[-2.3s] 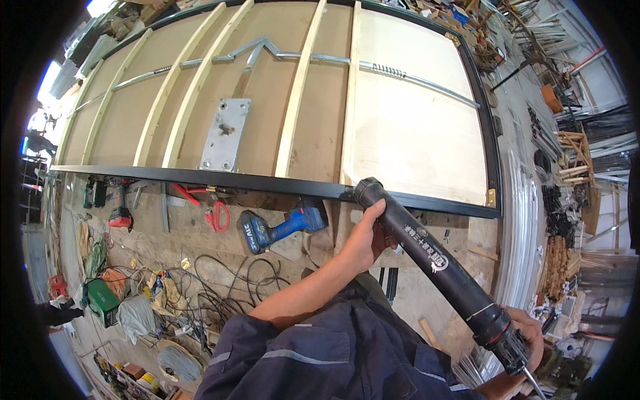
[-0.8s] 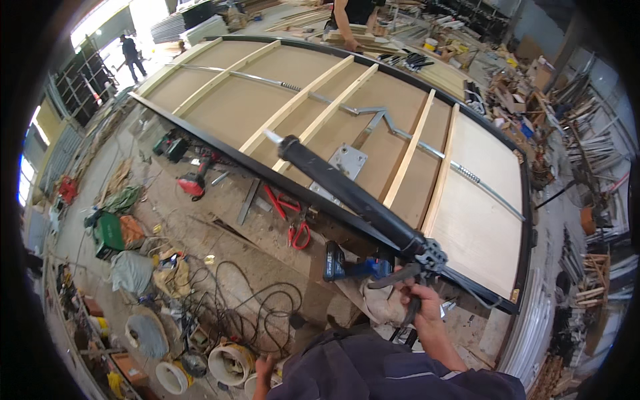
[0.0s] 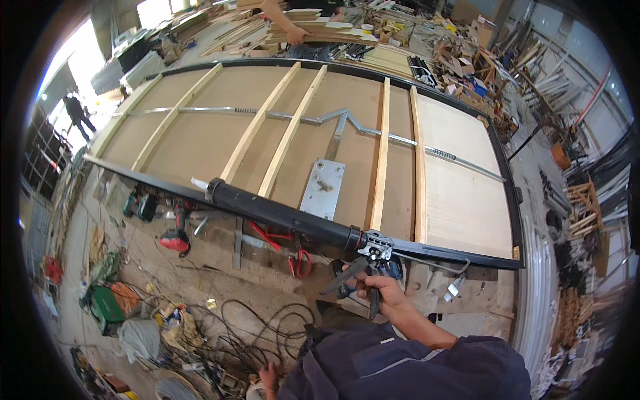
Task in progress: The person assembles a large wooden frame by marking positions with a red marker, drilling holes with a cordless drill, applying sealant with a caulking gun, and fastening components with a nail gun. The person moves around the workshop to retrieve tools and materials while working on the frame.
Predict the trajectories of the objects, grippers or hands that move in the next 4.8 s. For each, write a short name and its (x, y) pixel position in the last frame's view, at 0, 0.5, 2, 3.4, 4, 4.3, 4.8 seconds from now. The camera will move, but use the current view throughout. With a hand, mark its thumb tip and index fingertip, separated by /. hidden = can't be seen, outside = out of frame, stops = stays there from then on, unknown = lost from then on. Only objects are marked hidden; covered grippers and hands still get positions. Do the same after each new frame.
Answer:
black caulking gun: (300, 224) (306, 203) (240, 172) stops
left hand: (271, 361)/(271, 367) (276, 352)/(273, 356) (265, 314)/(266, 319) (344, 345)/(336, 340) (426, 362)/(418, 357) (425, 362)/(415, 357) (419, 398)/outside
right hand: (367, 282)/(352, 268) (362, 257)/(349, 242) (368, 249)/(364, 245) outside outside outside (486, 371)/(483, 370)

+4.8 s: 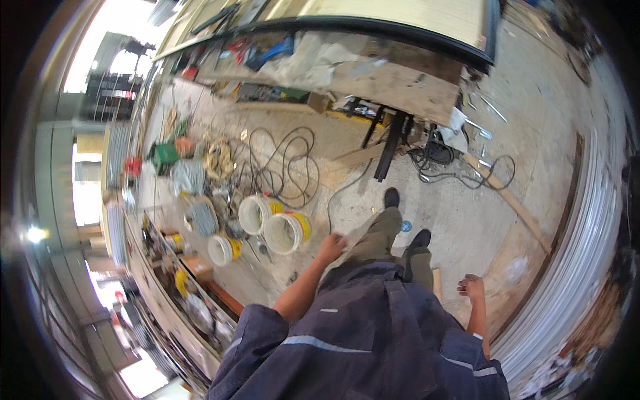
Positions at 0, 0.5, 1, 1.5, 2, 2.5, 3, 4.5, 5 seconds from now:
left hand: (346, 239)/(343, 241) (350, 295)/(350, 298) (312, 252)/(317, 255) (303, 256)/(309, 259) (300, 246)/(306, 250) (288, 256)/(294, 258) (287, 252)/(291, 254) (236, 174)/(239, 178) (220, 162)/(223, 165)
right hand: (464, 279)/(463, 276) (428, 202)/(432, 197) (377, 190)/(383, 183) (340, 163)/(347, 158) (305, 134)/(313, 130) (331, 175)/(336, 173) (339, 189)/(343, 186) (282, 107)/(290, 106) (258, 105)/(263, 106)

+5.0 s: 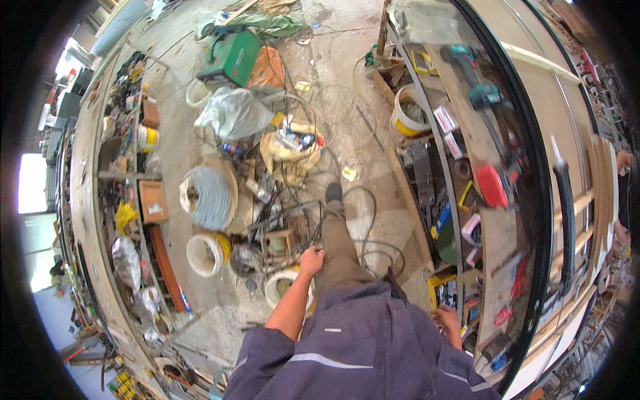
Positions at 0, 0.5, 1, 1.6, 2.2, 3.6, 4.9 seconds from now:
blue pneumatic nail gun: (295, 138) (295, 138) (295, 138) (295, 111) (312, 149) (397, 192) (574, 312)
beige air hose: (300, 100) (300, 100) (319, 135) (317, 116) (323, 183) (545, 284) (506, 212)
left hand: (322, 251)/(319, 250) (308, 136)/(305, 131) (305, 166)/(302, 165) (352, 185)/(352, 193) (304, 145)/(312, 148) (409, 294)/(423, 280) (425, 43)/(416, 30)
right hand: (437, 310)/(435, 308) (413, 283)/(412, 285) (404, 289)/(404, 290) (318, 127)/(313, 138) (335, 162)/(329, 168) (416, 192)/(409, 185) (567, 309)/(565, 308)

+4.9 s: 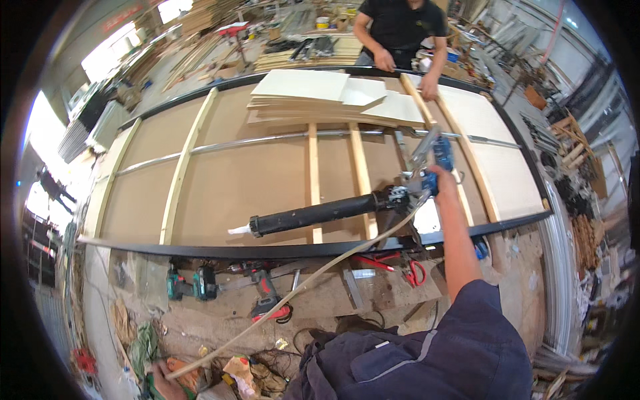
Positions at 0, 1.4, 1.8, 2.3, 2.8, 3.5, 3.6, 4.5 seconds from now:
blue pneumatic nail gun: (434, 163) (451, 153) stops
beige air hose: (295, 292) (292, 254) (266, 293) (260, 298) (263, 294) (267, 287) stops
left hand: (167, 369)/(160, 364) (250, 297)/(234, 284) (290, 397)/(295, 397) outside unknown
right hand: (431, 166)/(429, 166) (320, 244)/(311, 246) (245, 348)/(241, 344) (222, 355)/(221, 347) (190, 340)/(191, 336) (129, 267)/(130, 259) (134, 266)/(136, 258) (138, 316)/(140, 317)

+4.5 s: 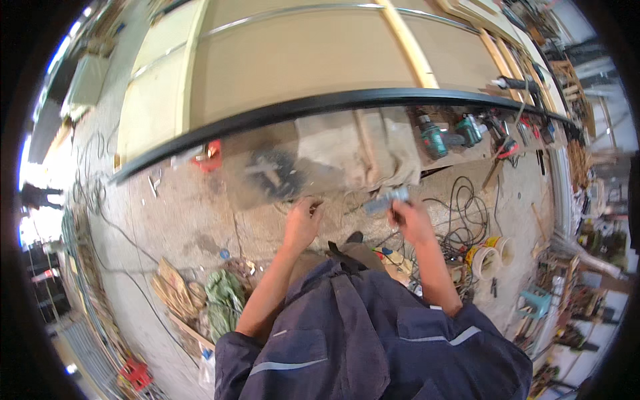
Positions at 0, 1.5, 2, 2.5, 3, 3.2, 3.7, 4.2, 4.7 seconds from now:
grey strip of nails: (385, 201) (486, 214) (515, 223) (534, 229) (545, 192) (548, 173) (539, 140) (546, 143) (549, 142)
left hand: (322, 210)/(319, 205) (492, 200)/(484, 210) (526, 218)/(521, 225) (546, 225)/(541, 229) (552, 187)/(548, 192) (555, 168)/(551, 172) (544, 133)/(539, 138) (550, 138)/(548, 142) (553, 137)/(551, 141)
right hand: (393, 203)/(391, 206) (496, 216)/(491, 217) (524, 225)/(520, 220) (539, 235)/(535, 228) (542, 210)/(538, 208) (548, 192)/(544, 190) (563, 121)/(561, 120) (533, 77)/(528, 78) (531, 70)/(526, 69)

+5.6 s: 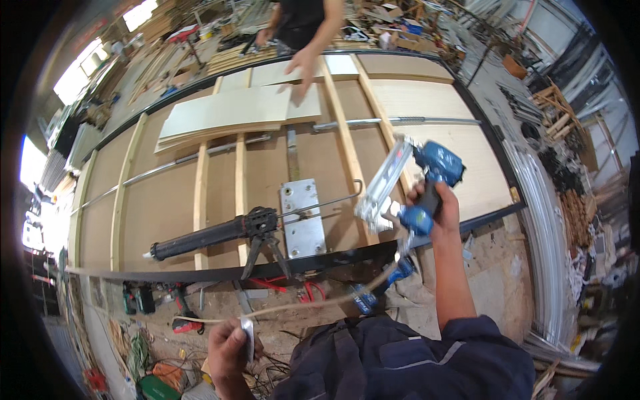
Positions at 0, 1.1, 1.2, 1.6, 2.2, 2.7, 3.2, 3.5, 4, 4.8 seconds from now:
blue pneumatic nail gun: (416, 186) (497, 255) (501, 259) (500, 253) (505, 255) (506, 275) (502, 313) (501, 328) (513, 299) (515, 270)
beige air hose: (320, 303) (418, 325) (425, 322) (425, 321) (432, 314) (423, 321) (413, 329) (416, 335) (426, 327) (443, 318)
grey strip of nails: (247, 337) (434, 199) (448, 197) (446, 200) (446, 200) (446, 200) (437, 200) (436, 198) (434, 195) (437, 210)
left hand: (239, 330)/(247, 331) (438, 189)/(426, 188) (459, 201)/(448, 192) (453, 287)/(465, 262) (434, 292)/(429, 284) (452, 270)/(448, 267) (438, 196)/(430, 190) (433, 198)/(425, 185) (431, 201)/(423, 191) (433, 213)/(428, 203)
right hand: (441, 180)/(424, 183) (494, 263)/(485, 266) (497, 267)/(488, 269) (491, 258)/(486, 260) (497, 259)/(493, 261) (498, 278)/(494, 280) (500, 319)/(496, 317) (502, 330)/(500, 328) (513, 308)/(511, 298) (504, 281)/(497, 271)

